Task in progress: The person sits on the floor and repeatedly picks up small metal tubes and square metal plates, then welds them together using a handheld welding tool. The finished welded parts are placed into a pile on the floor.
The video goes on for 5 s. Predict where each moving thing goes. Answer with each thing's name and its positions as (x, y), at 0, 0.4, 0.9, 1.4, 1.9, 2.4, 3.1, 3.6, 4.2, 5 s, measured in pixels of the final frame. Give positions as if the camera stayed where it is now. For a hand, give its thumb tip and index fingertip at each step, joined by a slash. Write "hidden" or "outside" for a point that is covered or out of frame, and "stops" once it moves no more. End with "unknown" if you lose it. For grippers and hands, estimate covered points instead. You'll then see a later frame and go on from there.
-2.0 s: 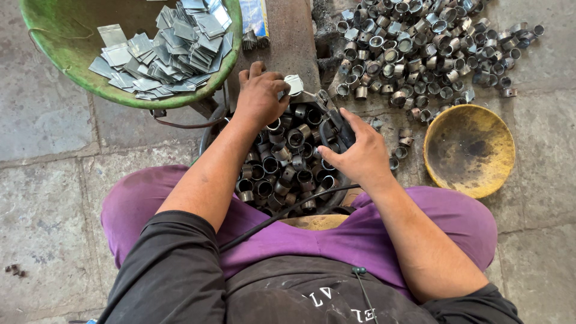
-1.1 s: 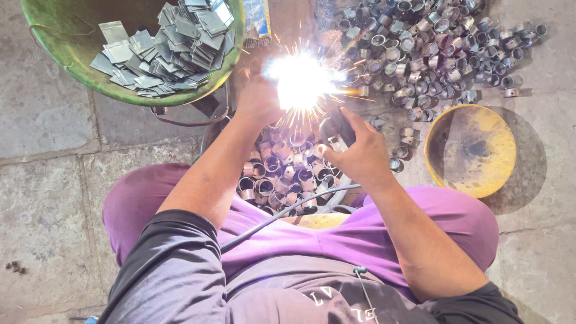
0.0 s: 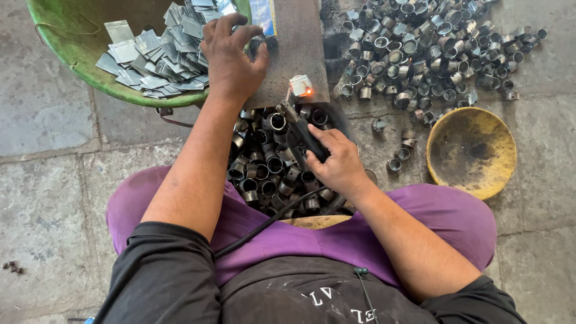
black welding electrode holder: (304, 133) (307, 138) (309, 139) (305, 132) (366, 91) (399, 104) (471, 98) (462, 99) (455, 98) (430, 105)
short metal tube: hidden hidden hidden hidden hidden hidden hidden (310, 148) (303, 87) (304, 90)
left hand: (262, 50)/(259, 34) (264, 49)/(261, 34) (266, 49)/(262, 33) (264, 51)/(260, 30) (271, 64)/(276, 33) (290, 97)/(313, 62) (322, 142)/(319, 130) (309, 153)/(307, 146) (298, 100)/(303, 92) (223, 47)/(216, 35)
right hand: (309, 154)/(310, 125) (310, 152)/(311, 124) (308, 151)/(310, 125) (308, 153)/(312, 124) (366, 115)/(385, 84) (402, 108)/(415, 83) (492, 99)/(466, 95) (484, 100)/(455, 102) (474, 100)/(448, 101) (442, 107)/(429, 106)

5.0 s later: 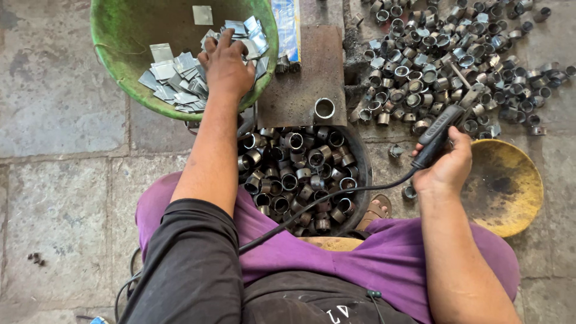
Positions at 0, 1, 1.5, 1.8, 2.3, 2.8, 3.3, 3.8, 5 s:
black welding electrode holder: (445, 126) (408, 136) (394, 126) (379, 137) (366, 140) (366, 142) (366, 141) (359, 134) (335, 145)
left hand: (250, 65)/(244, 54) (317, 117)/(312, 98) (318, 117)/(312, 91) (319, 115)/(316, 91) (318, 115)/(316, 108) (318, 120)/(316, 109) (316, 117)/(317, 107) (303, 89)/(300, 71) (282, 67)/(277, 53)
right hand: (457, 129)/(443, 128) (416, 128)/(414, 119) (369, 139)/(405, 112) (355, 157)/(384, 120) (347, 164)/(374, 125) (346, 165)/(373, 126) (347, 164)/(369, 125) (362, 150)/(372, 121) (339, 163)/(339, 140)

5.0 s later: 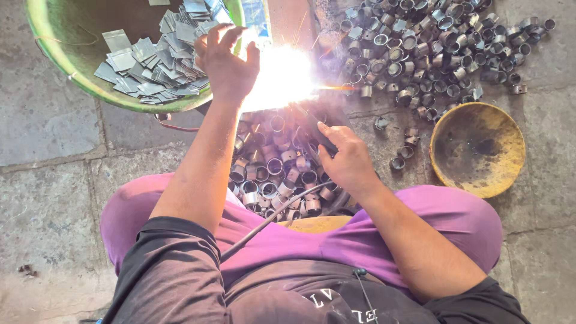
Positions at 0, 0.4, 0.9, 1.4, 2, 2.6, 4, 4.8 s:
black welding electrode holder: (315, 129) (317, 124) (401, 102) (410, 98) (453, 92) (444, 92) (368, 110) (361, 119)
short metal tube: (301, 89) (301, 89) (301, 89) (311, 114) hidden hidden hidden hidden
square metal plate: (302, 85) (302, 85) (302, 85) (309, 110) hidden hidden hidden hidden
short metal tube: hidden hidden hidden hidden hidden (310, 96) (294, 85) (294, 85)
left hand: (253, 49)/(246, 34) (250, 45)/(242, 30) (292, 98)/(303, 51) (301, 129)/(316, 93) (293, 165)/(301, 157) (307, 92)/(302, 85) (210, 55)/(198, 45) (235, 64)/(219, 60)
right hand: (321, 147)/(319, 123) (324, 142)/(326, 116) (401, 104)/(413, 87) (411, 103)/(421, 86) (471, 95)/(448, 94) (460, 95)/(439, 97) (373, 113)/(372, 102) (371, 115)/(368, 103)

